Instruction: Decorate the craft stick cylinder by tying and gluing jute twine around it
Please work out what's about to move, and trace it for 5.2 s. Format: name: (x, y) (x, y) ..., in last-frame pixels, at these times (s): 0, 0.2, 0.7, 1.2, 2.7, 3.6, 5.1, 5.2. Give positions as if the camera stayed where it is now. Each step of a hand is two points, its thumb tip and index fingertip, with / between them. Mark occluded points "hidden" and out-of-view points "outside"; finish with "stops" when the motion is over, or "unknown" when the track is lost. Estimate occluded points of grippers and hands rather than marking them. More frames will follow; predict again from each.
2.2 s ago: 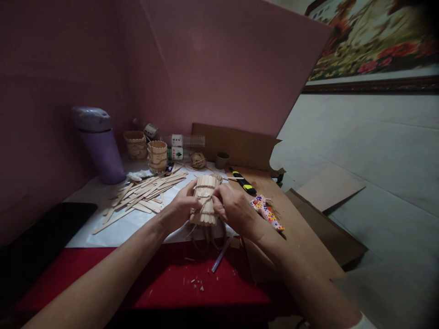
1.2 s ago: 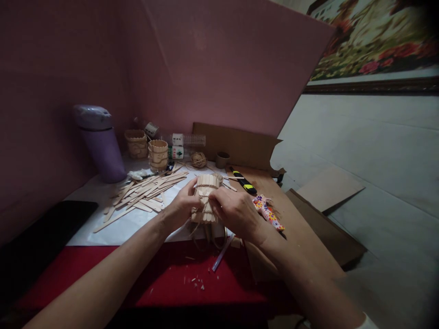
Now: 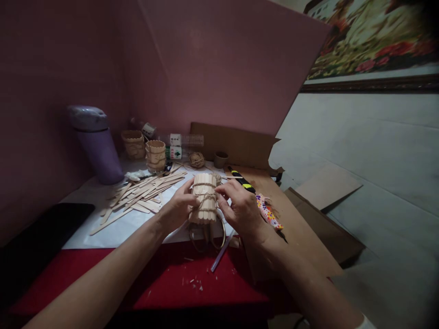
left hand: (201, 204)/(209, 178) (201, 204)/(209, 179) (201, 205)/(210, 178) (201, 205)/(211, 177) (209, 202)/(212, 183) (208, 200)/(210, 182) (208, 193)/(208, 182) (206, 191)/(208, 182)
right hand: (219, 194)/(215, 194) (218, 195)/(215, 194) (219, 190)/(216, 195) (217, 189)/(215, 193) (221, 197)/(217, 197) (218, 207)/(210, 203) (219, 213)/(206, 208) (221, 212)/(207, 208)

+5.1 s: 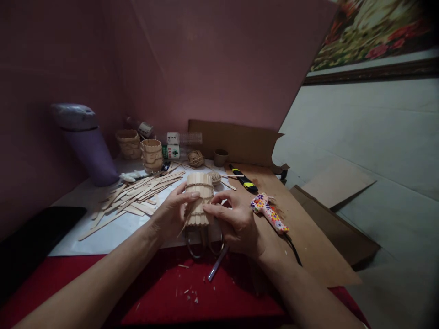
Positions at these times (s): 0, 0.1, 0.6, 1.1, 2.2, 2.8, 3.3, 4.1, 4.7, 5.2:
left hand: (203, 194)/(204, 182) (201, 192)/(205, 181) (203, 199)/(202, 179) (208, 200)/(203, 182) (204, 197)/(201, 180) (202, 198)/(200, 177) (202, 198)/(200, 177) (202, 198)/(200, 179) (205, 200)/(202, 180) (204, 198)/(197, 177)

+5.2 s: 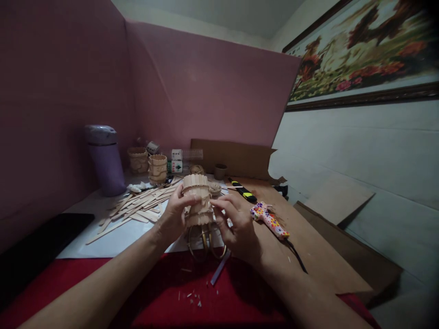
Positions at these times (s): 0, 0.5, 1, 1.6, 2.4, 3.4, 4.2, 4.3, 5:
left hand: (206, 197)/(199, 182) (205, 197)/(184, 172) (206, 199)/(182, 169) (206, 196)/(193, 180) (207, 195)/(200, 185) stops
right hand: (216, 210)/(207, 205) (207, 201)/(208, 209) (206, 203)/(209, 209) (211, 208)/(207, 209) (201, 220)/(201, 206) (204, 217)/(205, 202) (204, 221)/(197, 208) (205, 220)/(198, 207) (211, 208)/(206, 203)

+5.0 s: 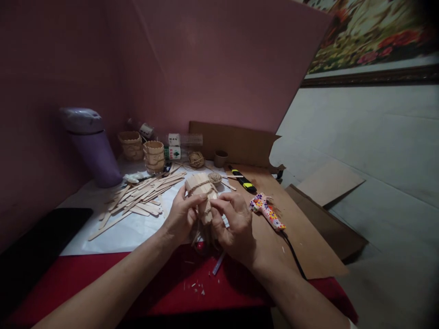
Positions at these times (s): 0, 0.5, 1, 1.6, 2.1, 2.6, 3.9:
floral patterned hot glue gun: (265, 209) (265, 209) (265, 209) (265, 209) (265, 209) (266, 209) (247, 211)
left hand: (209, 194)/(200, 182) (211, 197)/(193, 177) (208, 195)/(192, 177) (211, 196)/(193, 179) (211, 194)/(197, 184) (207, 192)/(197, 183) (213, 197)/(203, 184)
right hand: (214, 209)/(209, 203) (213, 203)/(212, 208) (214, 205)/(212, 209) (212, 209)/(209, 211) (207, 213)/(204, 212) (264, 204)/(273, 203) (238, 230)/(246, 234)

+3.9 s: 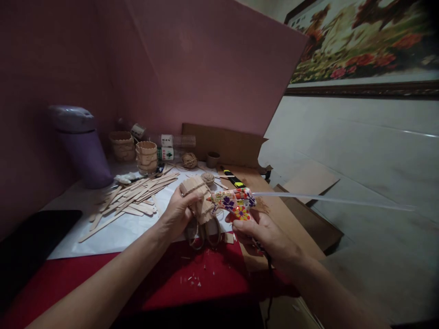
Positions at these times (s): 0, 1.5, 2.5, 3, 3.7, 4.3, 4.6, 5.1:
floral patterned hot glue gun: (239, 204) (238, 206) hidden (260, 208) stops

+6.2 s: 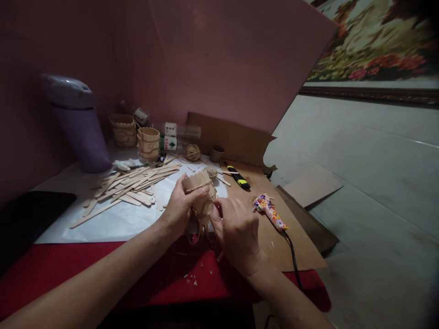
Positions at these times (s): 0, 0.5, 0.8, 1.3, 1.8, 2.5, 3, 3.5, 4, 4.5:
craft stick cylinder wrapped with jute twine: (200, 193) (199, 193) (199, 195) (201, 195) (203, 196) (204, 197) (204, 194) (202, 194) (202, 192) (209, 183)
left hand: (211, 186)/(199, 178) (210, 185)/(198, 176) (207, 184)/(198, 176) (208, 185)/(201, 178) (211, 186)/(202, 178) (211, 187)/(204, 179) (202, 175)/(206, 175) (205, 177)/(205, 174) (206, 176)/(201, 172) (194, 166)/(201, 170)
right hand: (216, 204)/(214, 207) (214, 208)/(213, 206) (211, 216)/(210, 202) (217, 217)/(212, 197) (223, 215)/(214, 195) (222, 211)/(212, 192) (226, 192)/(214, 181) (218, 197)/(208, 183) (210, 201)/(219, 179) (220, 192)/(214, 179)

